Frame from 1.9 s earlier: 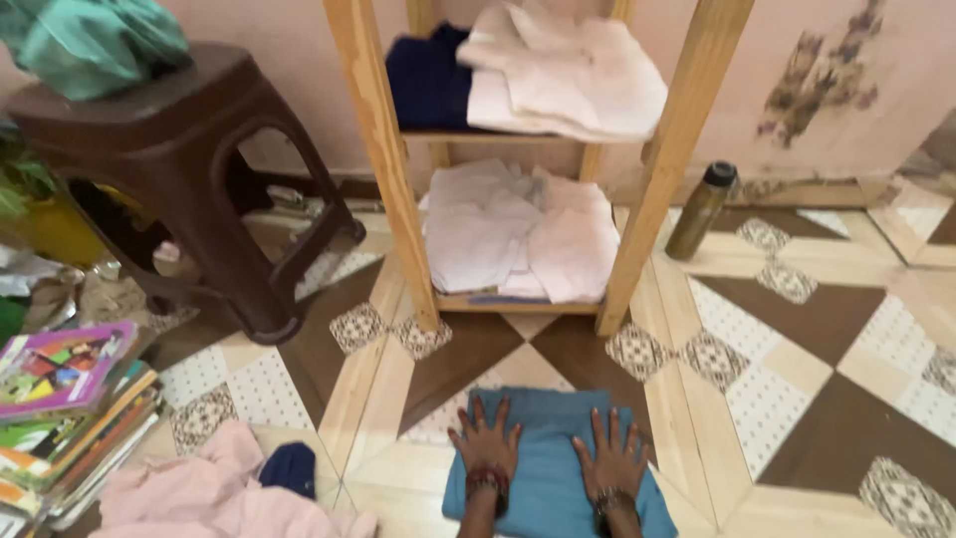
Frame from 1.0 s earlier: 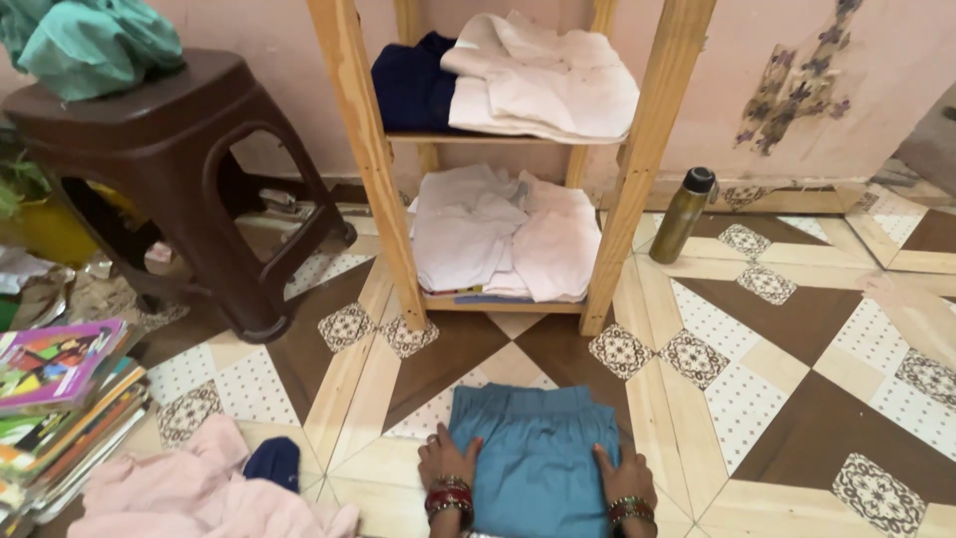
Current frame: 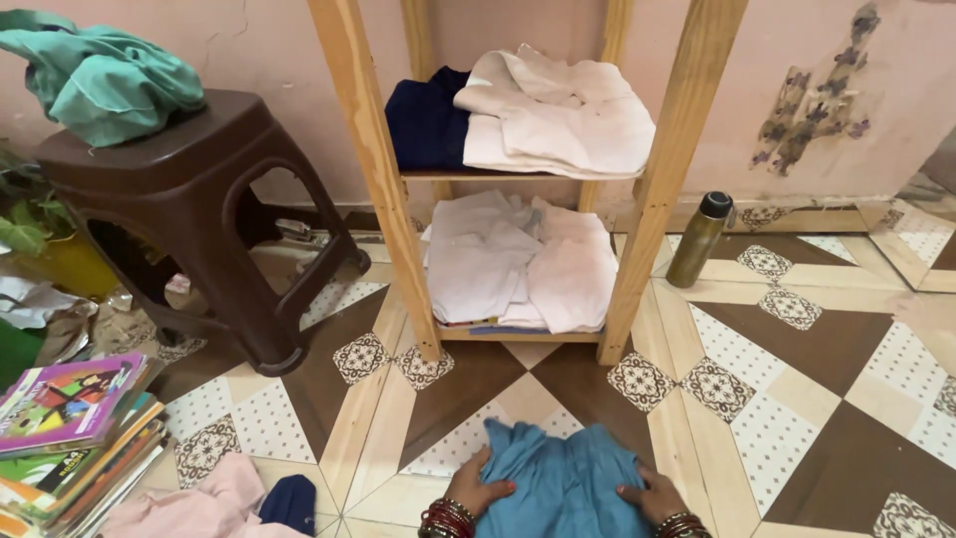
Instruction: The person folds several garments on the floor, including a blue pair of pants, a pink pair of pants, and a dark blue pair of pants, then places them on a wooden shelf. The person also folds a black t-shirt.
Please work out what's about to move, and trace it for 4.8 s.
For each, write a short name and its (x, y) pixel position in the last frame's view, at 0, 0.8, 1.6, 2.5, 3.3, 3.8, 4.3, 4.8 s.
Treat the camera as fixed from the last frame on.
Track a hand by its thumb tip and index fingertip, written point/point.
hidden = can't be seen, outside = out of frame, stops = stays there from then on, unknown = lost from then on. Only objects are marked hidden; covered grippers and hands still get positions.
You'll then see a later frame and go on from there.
teal blue pants: (562, 481) (595, 157) (460, 111) (469, 110) (468, 116) (471, 103) (465, 126) (465, 126)
left hand: (516, 482)/(491, 444) (429, 146)/(425, 106) (436, 119)/(431, 125) (449, 131)/(432, 131) (463, 112)/(422, 90) (464, 120)/(417, 100) (467, 173)/(444, 138) (392, 487)/(344, 474)
right hand: (607, 480)/(624, 449) (675, 198)/(696, 180) (461, 26)/outside (513, 56)/(519, 53) (472, 93)/(474, 83) (478, 45)/(497, 37) (502, 196)/(507, 160) (546, 486)/(562, 458)

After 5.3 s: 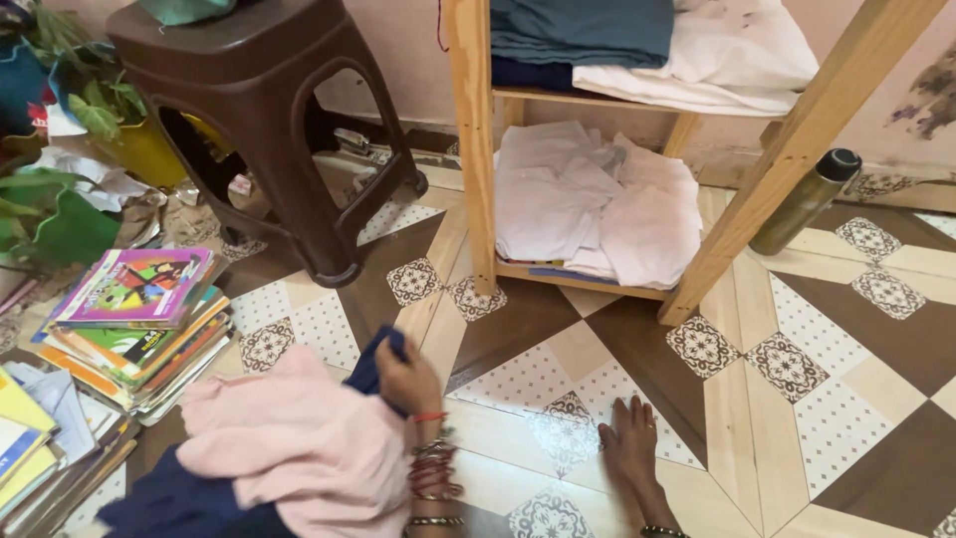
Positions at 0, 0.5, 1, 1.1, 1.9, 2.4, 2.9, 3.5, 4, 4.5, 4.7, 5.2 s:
pink drawstring pants: (302, 445) (376, 416) (571, 396) (597, 419) (659, 445) (623, 439) (661, 432) (666, 448) (627, 457) (657, 461) (743, 438) (748, 432)
navy blue pants: (224, 501) (320, 436) (320, 436) (320, 436) (256, 443) (291, 416) stops
left hand: (413, 339)/(394, 340) (418, 384)/(367, 375) (612, 389)/(613, 374) (632, 392)/(635, 388) (302, 427)/(272, 452) (641, 409)/(628, 402) (516, 293)/(527, 297) (605, 450)/(550, 417) (530, 416)/(494, 383) (594, 366)/(590, 352) (662, 373)/(657, 338) (571, 511)/(561, 481)
right hand: (601, 426)/(619, 398) (588, 429)/(601, 405) (633, 374)/(631, 365) (673, 385)/(669, 378) (706, 425)/(733, 425) (655, 404)/(659, 378) (898, 497)/(920, 499) (698, 422)/(704, 407) (648, 429)/(673, 411) (681, 396)/(689, 408) (853, 425)/(872, 438) (657, 440)/(676, 443)

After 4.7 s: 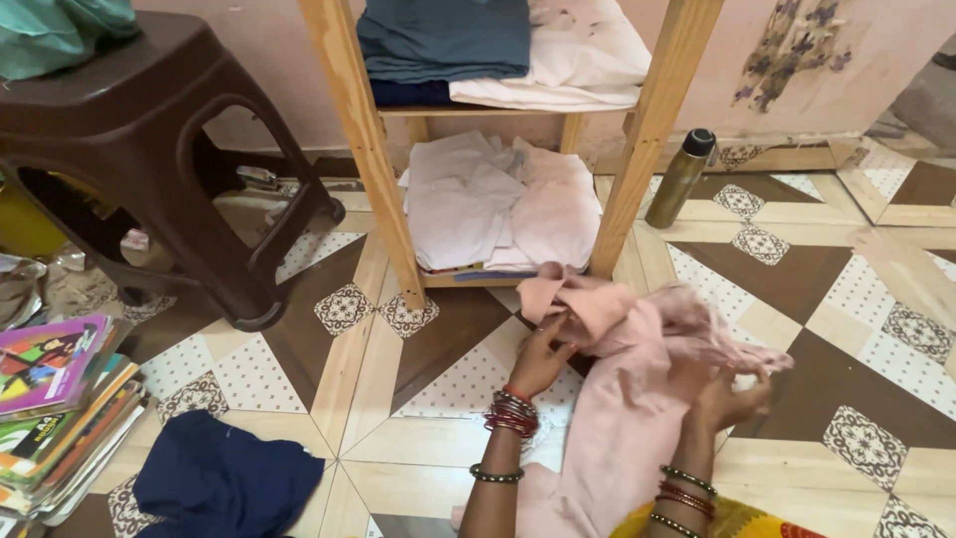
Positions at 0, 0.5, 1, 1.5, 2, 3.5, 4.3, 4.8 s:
pink drawstring pants: (635, 389) (648, 384) (607, 359) (611, 360) (582, 374) (575, 350) (580, 366) (585, 389)
left hand: (573, 349)/(565, 319) (519, 499)/(507, 473) (438, 400)/(415, 386) (462, 414)/(454, 412) (407, 384)/(388, 362) (446, 294)/(450, 290) (457, 361)/(436, 353) (422, 404)/(382, 385)
right hand: (732, 359)/(749, 367) (587, 412)/(603, 411) (581, 374)/(580, 366) (630, 411)/(669, 407) (645, 390)/(663, 377) (647, 352)/(652, 352) (578, 356)/(606, 337) (631, 349)/(645, 333)

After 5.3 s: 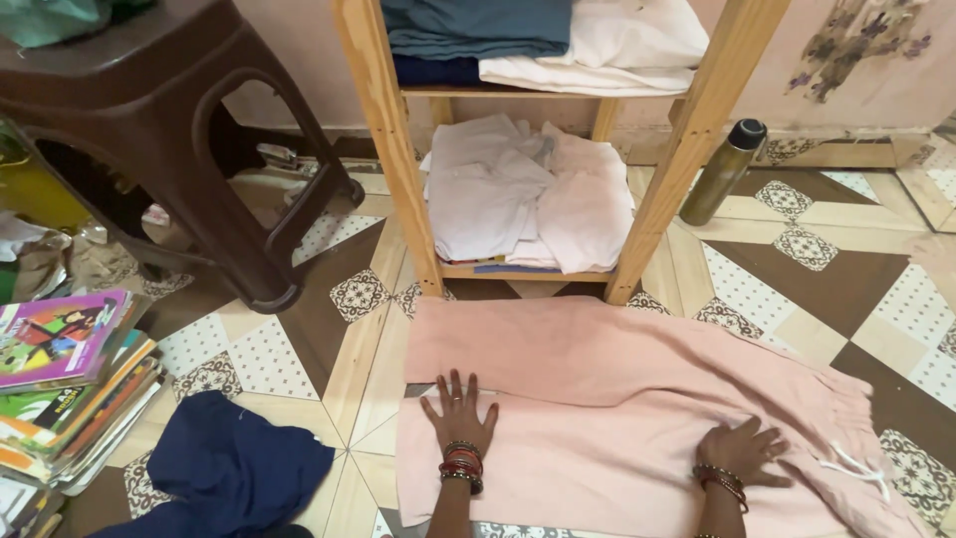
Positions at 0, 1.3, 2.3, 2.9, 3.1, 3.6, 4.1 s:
pink drawstring pants: (627, 415) (607, 386) (623, 350) (631, 381) (628, 373) (628, 387) (627, 401)
left hand: (494, 406)/(470, 373) (409, 347)/(403, 333) (434, 330)/(441, 315) (424, 359)/(409, 350) (446, 381)/(425, 366) (442, 376)/(415, 384) (430, 422)/(408, 424)
right hand: (723, 416)/(760, 414) (732, 341)/(742, 341) (738, 341)/(735, 328) (700, 422)/(695, 424) (706, 423)/(711, 424) (541, 419)/(553, 416) (521, 383)/(530, 386)

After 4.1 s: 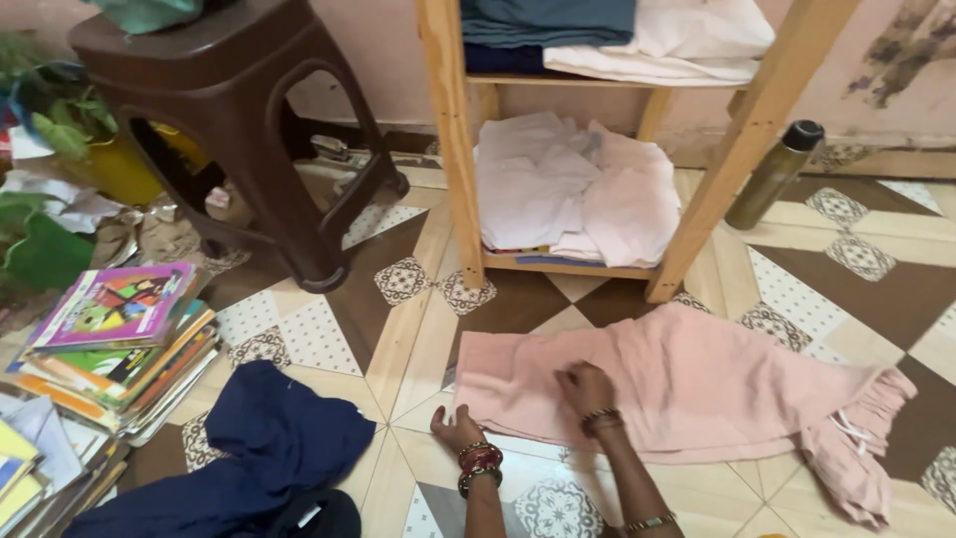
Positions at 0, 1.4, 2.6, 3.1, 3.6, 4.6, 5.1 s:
pink drawstring pants: (672, 389) (666, 390) (569, 388) (537, 384) (552, 382) (542, 378) (551, 381)
left hand: (466, 406)/(444, 408) (451, 404)/(439, 386) (486, 386)/(467, 357) (590, 403)/(580, 374) (614, 423)/(604, 384) (613, 424)/(599, 398) (608, 448)/(618, 412)
right hand: (559, 373)/(567, 377) (527, 419)/(529, 412) (702, 413)/(707, 407) (702, 401)/(742, 408) (775, 332)/(786, 316) (698, 384)/(727, 375) (789, 411)/(809, 406)

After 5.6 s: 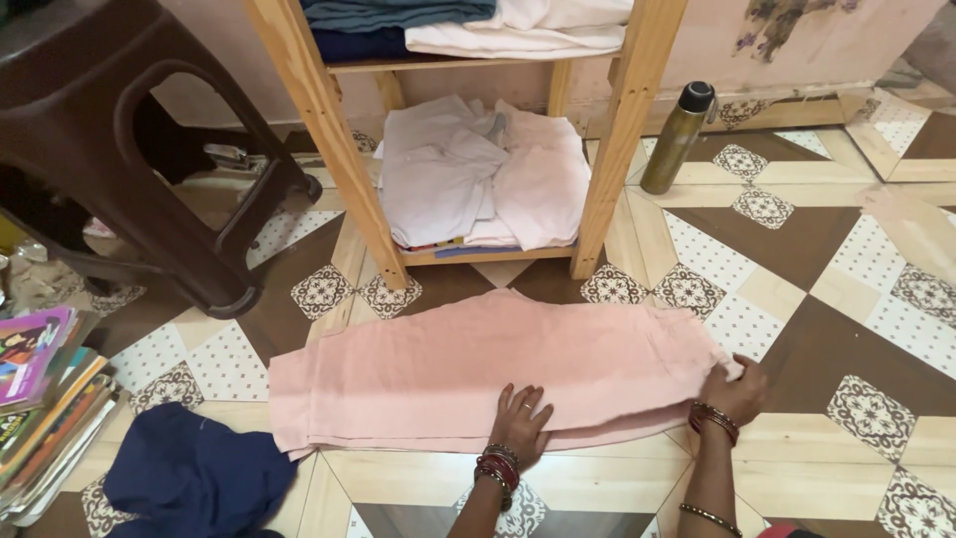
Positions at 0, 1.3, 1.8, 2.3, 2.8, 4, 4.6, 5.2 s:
pink drawstring pants: (496, 371) (570, 376) (562, 375) (563, 379) (565, 381) (588, 363) (597, 360) (566, 382)
left hand: (549, 433)/(551, 407) (556, 438)/(549, 430) (552, 436)/(553, 430) (556, 458)/(543, 448) (486, 417)/(478, 418) (464, 429)/(452, 424) (401, 399)/(379, 401) (354, 360)/(332, 336)
right hand: (718, 372)/(733, 364) (696, 391)/(706, 395) (648, 441)/(649, 430) (665, 448)/(666, 437) (577, 376)/(590, 352) (520, 429)/(523, 427) (499, 412)/(502, 375) (472, 394)/(465, 381)

